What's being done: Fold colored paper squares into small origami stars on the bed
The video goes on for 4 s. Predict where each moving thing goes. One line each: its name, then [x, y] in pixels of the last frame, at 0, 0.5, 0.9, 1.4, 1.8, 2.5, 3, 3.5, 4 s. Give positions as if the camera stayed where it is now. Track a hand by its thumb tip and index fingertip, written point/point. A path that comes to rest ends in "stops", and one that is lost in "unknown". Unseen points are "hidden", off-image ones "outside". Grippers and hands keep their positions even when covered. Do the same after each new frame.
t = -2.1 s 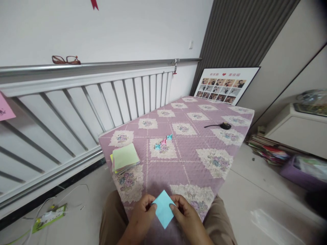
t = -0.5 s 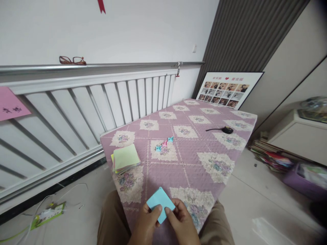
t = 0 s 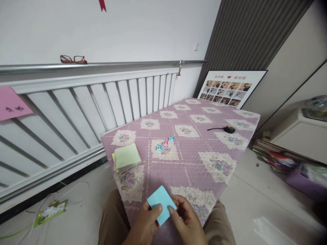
left hand: [162, 203]/[161, 203] [161, 202]/[165, 205] [162, 204]/[162, 204] [159, 205]/[158, 207] [162, 207]/[162, 207] [158, 201]/[161, 208] [156, 200]/[154, 206] [160, 206]/[158, 207] [160, 207]/[157, 208]
right hand: [170, 207]/[170, 198] [163, 213]/[162, 202] [167, 206]/[165, 200] [167, 209]/[169, 216] [163, 214]/[161, 210] [167, 208]/[167, 215] [170, 205]/[172, 211] [170, 209]/[168, 196] [169, 208]/[167, 196]

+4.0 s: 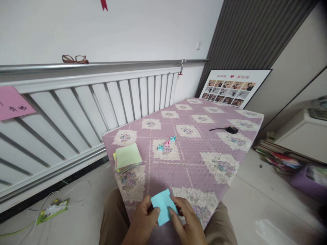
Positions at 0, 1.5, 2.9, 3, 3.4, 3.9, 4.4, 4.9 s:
light blue origami paper: [163, 206] [165, 211] [166, 215] [166, 215] [166, 215] stops
left hand: [161, 208]/[159, 209] [160, 215]/[158, 213] [158, 210]/[163, 209] [159, 210]/[162, 211] [160, 213]/[160, 215] [158, 217]/[160, 216] [158, 221]/[164, 215] [154, 220]/[161, 212]
right hand: [171, 210]/[168, 198] [170, 209]/[166, 196] [174, 214]/[172, 218] [174, 213]/[172, 218] [174, 213]/[173, 221] [175, 218]/[172, 224] [181, 223]/[173, 217] [174, 232]/[164, 219]

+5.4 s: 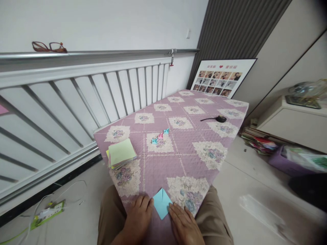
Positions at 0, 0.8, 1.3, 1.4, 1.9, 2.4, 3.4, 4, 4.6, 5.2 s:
left hand: [146, 207]/[152, 200] [165, 227]/[167, 210] [163, 229]/[168, 212] [163, 229]/[168, 212] [163, 226]/[167, 211] [158, 224]/[164, 212] [159, 220]/[164, 212] [161, 221]/[163, 214] [157, 222]/[164, 213] [154, 205]/[156, 196]
right hand: [177, 220]/[166, 209] [177, 218]/[170, 212] [168, 197]/[166, 194] [169, 198]/[166, 196] [168, 201]/[167, 201] [166, 204]/[166, 208] [171, 211]/[164, 203] [165, 224]/[158, 210] [171, 205]/[170, 207] [169, 204]/[168, 197]

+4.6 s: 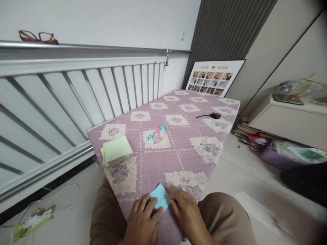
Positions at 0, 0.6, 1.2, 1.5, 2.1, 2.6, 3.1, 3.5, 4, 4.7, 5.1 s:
light blue origami paper: [161, 197] [160, 199] [161, 199] [161, 202] [157, 199] [156, 211] [156, 206] [156, 206] [156, 205] [156, 206] [158, 205]
left hand: [156, 218]/[163, 208] [152, 200]/[155, 191] [156, 201]/[154, 197] [153, 199]/[153, 197] [150, 195]/[151, 198] [153, 212]/[150, 215] [148, 214]/[149, 218] [148, 207]/[147, 213] [149, 206]/[146, 211] [149, 206]/[146, 209] [157, 212]/[159, 212]
right hand: [171, 200]/[169, 202] [168, 199]/[167, 192] [167, 199]/[165, 188] [165, 200]/[163, 198] [158, 197]/[157, 198] [158, 212]/[158, 215] [164, 211]/[165, 214] [165, 206]/[168, 212] stops

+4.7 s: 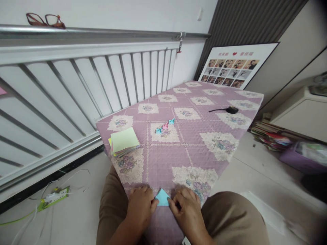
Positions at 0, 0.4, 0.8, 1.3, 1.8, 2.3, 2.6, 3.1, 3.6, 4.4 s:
left hand: [155, 198]/[153, 200] [163, 205]/[165, 204] [162, 204]/[168, 202] [158, 200]/[165, 201] [156, 207]/[163, 201] [163, 217]/[164, 203] [163, 217]/[165, 203] [161, 218]/[164, 204] [162, 219]/[165, 204] [150, 213]/[154, 207]
right hand: [171, 198]/[175, 205] [172, 199]/[175, 204] [177, 198]/[176, 202] [164, 210]/[159, 207] [163, 210]/[158, 207] [171, 213]/[164, 204] [178, 207]/[173, 201] [162, 186]/[165, 170] [167, 197]/[166, 200] [165, 207]/[161, 200]

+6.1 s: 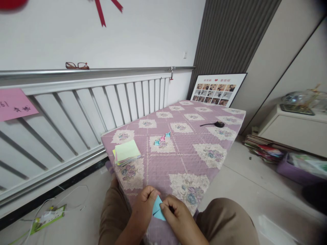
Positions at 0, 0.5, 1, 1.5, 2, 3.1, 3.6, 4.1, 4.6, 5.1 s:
light blue origami paper: [158, 208] [162, 200] [161, 209] [160, 211] [160, 213] [159, 210] [160, 211] [160, 211] [164, 207] [163, 203]
left hand: [156, 191]/[158, 197] [158, 200]/[158, 210] [154, 203]/[154, 213] [153, 205]/[154, 214] [152, 205]/[152, 216] [152, 199]/[153, 215] [154, 200]/[153, 216] [154, 205]/[159, 198] [160, 210]/[157, 208] [159, 199]/[154, 199]
right hand: [161, 202]/[165, 214] [165, 198]/[168, 211] [164, 204]/[163, 212] [163, 207]/[163, 211] [162, 202]/[162, 210] [166, 212]/[153, 218] [162, 211]/[159, 219] [165, 213]/[165, 221] [169, 207]/[174, 216] [166, 197]/[173, 208]

